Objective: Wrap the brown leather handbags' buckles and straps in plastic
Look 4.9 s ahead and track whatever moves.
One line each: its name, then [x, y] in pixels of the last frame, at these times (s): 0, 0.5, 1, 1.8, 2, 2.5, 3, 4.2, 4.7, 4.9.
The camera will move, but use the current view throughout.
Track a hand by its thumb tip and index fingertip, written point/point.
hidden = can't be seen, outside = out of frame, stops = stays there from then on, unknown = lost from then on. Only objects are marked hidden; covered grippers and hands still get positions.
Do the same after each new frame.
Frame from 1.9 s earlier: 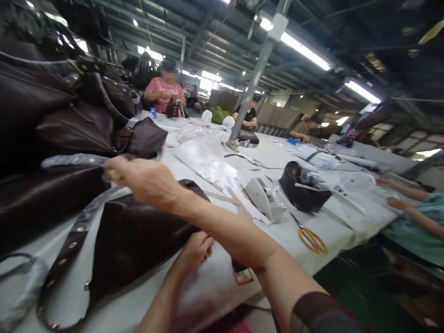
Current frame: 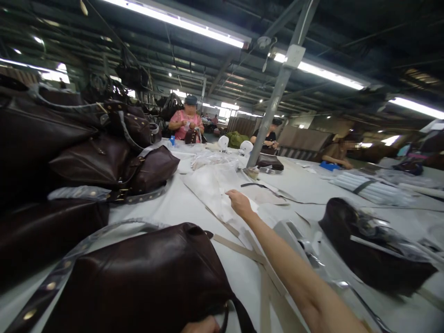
brown leather handbag: hidden hidden [139, 289] [139, 319] [145, 303] [146, 303] [152, 308] [160, 310] [167, 313] [169, 313]
small clear plastic sleeve: hidden [222, 192] [242, 202] outside outside outside outside outside outside outside
right hand: [230, 197]/[224, 196] [223, 196]/[223, 196] [238, 194]/[241, 198] outside [219, 332]/outside outside outside outside outside outside

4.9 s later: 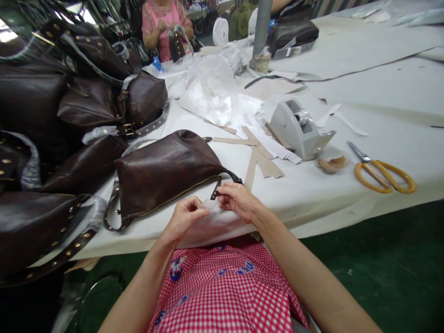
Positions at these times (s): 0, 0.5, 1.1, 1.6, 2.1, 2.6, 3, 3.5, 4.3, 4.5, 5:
brown leather handbag: [166, 171] [167, 171] [167, 171] [168, 173] [169, 173] [167, 173] [164, 174] [161, 176] [160, 178] [160, 183] [157, 182]
small clear plastic sleeve: [210, 208] [209, 209] [202, 220] [204, 212] [202, 208] [210, 205] [218, 192] [215, 193] [211, 204] [207, 215] [207, 220]
left hand: [209, 212]/[199, 214] [211, 210]/[201, 212] [214, 208]/[207, 214] [214, 201]/[212, 207] [217, 193]/[211, 197] [219, 186]/[216, 190] [219, 177]/[217, 182] [225, 185]/[222, 185] [216, 190]/[215, 196] [213, 201]/[214, 208] [213, 204]/[214, 211]
right hand: [214, 190]/[220, 192] [214, 189]/[222, 193] [213, 190]/[220, 193] [213, 191]/[220, 195] [212, 191]/[213, 191] [226, 182]/[218, 175] [224, 181]/[222, 180] [223, 179]/[222, 177] [221, 186]/[215, 187] [215, 198]/[212, 201] [216, 199]/[214, 203]

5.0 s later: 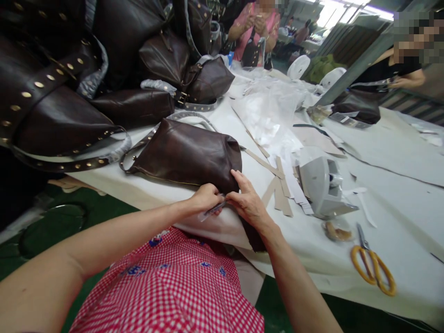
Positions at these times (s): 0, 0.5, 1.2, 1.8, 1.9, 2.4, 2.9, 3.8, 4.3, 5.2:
small clear plastic sleeve: [212, 210] [225, 199] [228, 199] hidden hidden hidden hidden [230, 202] [219, 196] [212, 193]
left hand: [225, 200]/[225, 207] [224, 202]/[229, 204] [225, 200]/[230, 204] [231, 202]/[231, 206] [231, 202]/[232, 207] [228, 203]/[226, 209] [230, 203]/[230, 211] [230, 207]/[226, 208] [220, 198]/[216, 197] [215, 192]/[211, 199]
right hand: [230, 199]/[225, 200] [230, 196]/[227, 188] [234, 192]/[229, 195] [239, 197]/[230, 203] [239, 198]/[232, 205] [233, 198]/[230, 199] [231, 197]/[226, 198] [240, 197]/[234, 192] [225, 194]/[217, 192] [225, 191]/[216, 185]

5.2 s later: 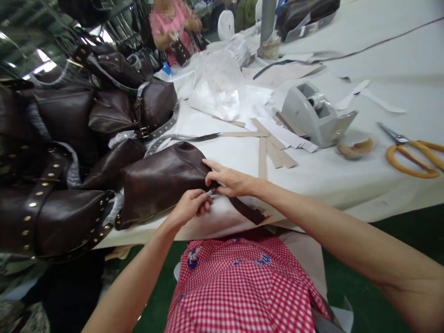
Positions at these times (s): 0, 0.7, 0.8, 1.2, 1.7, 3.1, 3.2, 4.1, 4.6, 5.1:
small clear plastic sleeve: [207, 197] [209, 196] [209, 197] [206, 201] [207, 203] [209, 191] [210, 190] [215, 196] [217, 194] [212, 195]
right hand: [218, 187]/[206, 188] [221, 186]/[212, 189] [221, 187]/[214, 191] [224, 193]/[214, 191] [221, 193]/[213, 193] [344, 101]/[347, 107] [351, 113]/[353, 118] [214, 193]/[217, 201] [216, 193]/[219, 203] [218, 196]/[218, 205]

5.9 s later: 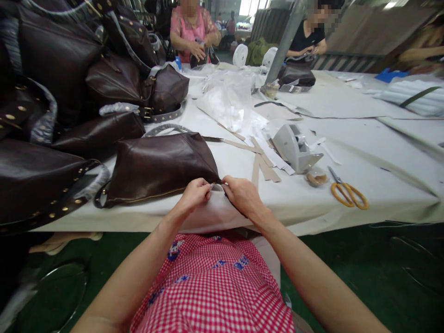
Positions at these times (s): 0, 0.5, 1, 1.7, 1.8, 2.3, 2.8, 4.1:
small clear plastic sleeve: [214, 188] [212, 190] [210, 191] [211, 192] [211, 193] [209, 194] [212, 194] [210, 209]
right hand: [221, 186]/[221, 186] [213, 185]/[217, 187] [213, 186]/[217, 188] [216, 188]/[208, 185] [215, 188]/[208, 188] [216, 186]/[207, 181] [219, 186]/[210, 186] [213, 192]/[207, 193]

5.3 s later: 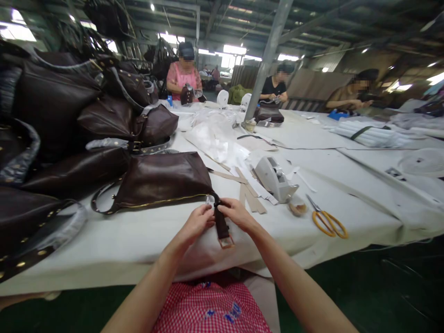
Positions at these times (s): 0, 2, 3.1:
brown leather handbag: [166, 179] [155, 179] [156, 190]
small clear plastic sleeve: [210, 203] hidden [200, 227]
small clear plastic sleeve: hidden [245, 143] [209, 268]
left hand: [218, 210]/[217, 209] [212, 207]/[216, 214] [211, 259]/[206, 265]
right hand: [218, 209]/[214, 207] [246, 143]/[242, 145] [212, 279]/[216, 239]

